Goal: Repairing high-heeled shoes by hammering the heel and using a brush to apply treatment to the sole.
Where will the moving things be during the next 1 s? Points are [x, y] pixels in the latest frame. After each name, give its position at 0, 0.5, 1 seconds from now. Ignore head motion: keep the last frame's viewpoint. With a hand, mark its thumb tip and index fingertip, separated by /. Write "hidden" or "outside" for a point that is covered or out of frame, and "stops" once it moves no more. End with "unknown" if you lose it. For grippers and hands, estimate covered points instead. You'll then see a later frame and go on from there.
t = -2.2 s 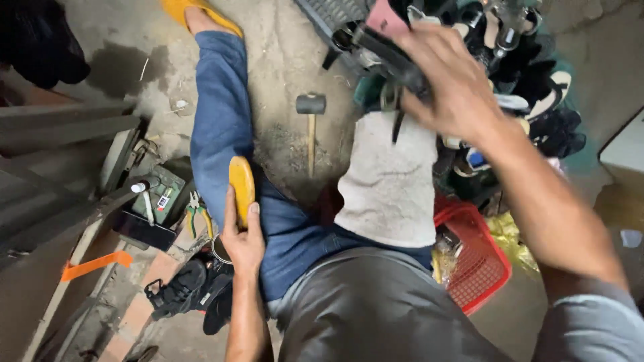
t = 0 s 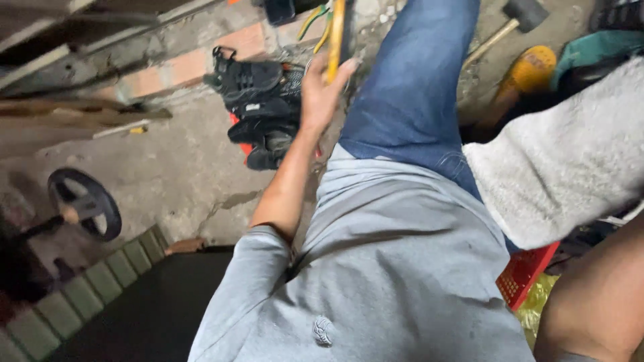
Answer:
yellow shoe brush: [336, 35] [269, 131] [321, 124]
red basket of black shoes: [267, 121] [271, 118] [274, 106]
left hand: [350, 68]/[337, 57] [284, 143]/[276, 144] [325, 139]/[316, 134]

